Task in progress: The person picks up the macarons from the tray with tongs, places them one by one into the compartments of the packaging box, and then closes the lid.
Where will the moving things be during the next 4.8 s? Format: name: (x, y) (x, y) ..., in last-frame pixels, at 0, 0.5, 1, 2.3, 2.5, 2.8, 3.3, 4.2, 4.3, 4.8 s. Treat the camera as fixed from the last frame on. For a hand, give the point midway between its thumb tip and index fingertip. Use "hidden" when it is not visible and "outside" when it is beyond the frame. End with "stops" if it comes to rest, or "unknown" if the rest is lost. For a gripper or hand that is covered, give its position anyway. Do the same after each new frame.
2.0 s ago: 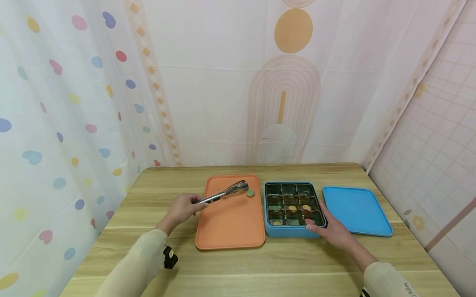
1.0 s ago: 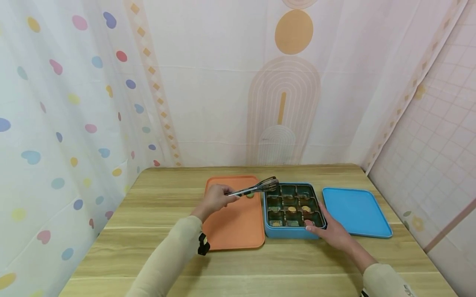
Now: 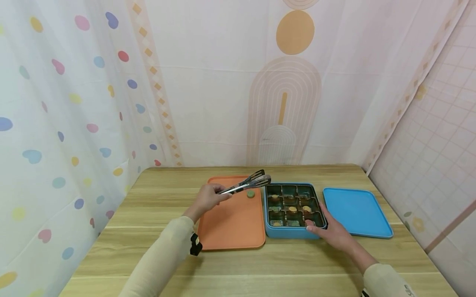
metal tongs: (245, 184) (232, 184) (216, 186) (203, 202) (203, 203) (203, 203) (202, 203) (216, 193) (219, 192) (238, 185)
green macaron: (225, 195) (225, 195) (225, 195) (225, 195) (225, 195) (224, 194) (222, 193) (236, 184) (238, 183) (257, 177)
left hand: (220, 195) (208, 194) (194, 195) (181, 211) (181, 211) (180, 212) (179, 212) (192, 203) (195, 202) (213, 196)

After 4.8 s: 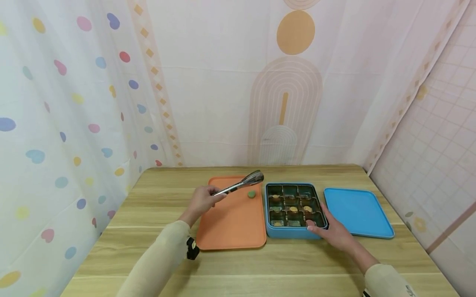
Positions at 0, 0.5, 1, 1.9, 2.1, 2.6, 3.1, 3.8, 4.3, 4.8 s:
metal tongs: (239, 185) (259, 187) (269, 189) (263, 184) (257, 183) (243, 184) (231, 192) (231, 198) stops
green macaron: (258, 177) (279, 179) (288, 183) (291, 197) stops
left hand: (214, 196) (235, 195) (244, 198) (238, 195) (233, 194) (219, 196) (208, 202) (208, 207) stops

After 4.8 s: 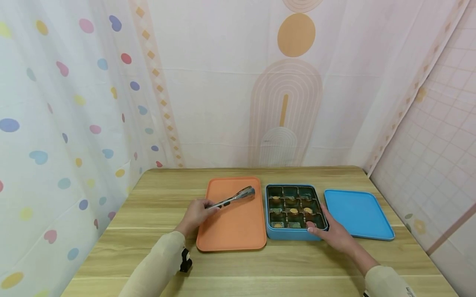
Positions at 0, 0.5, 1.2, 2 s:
metal tongs: (231, 200) (234, 194) (252, 187) (282, 187)
green macaron: (250, 191) (253, 187) (271, 180) (303, 183)
left hand: (208, 209) (210, 204) (226, 197) (255, 197)

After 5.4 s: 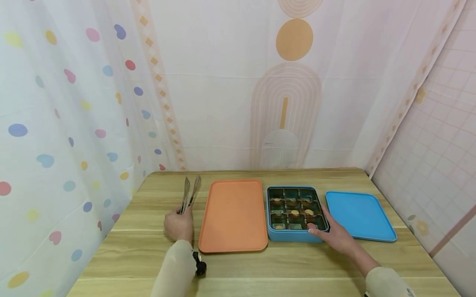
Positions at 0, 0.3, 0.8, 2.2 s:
left hand: (177, 207) (176, 210) (179, 211) (183, 194)

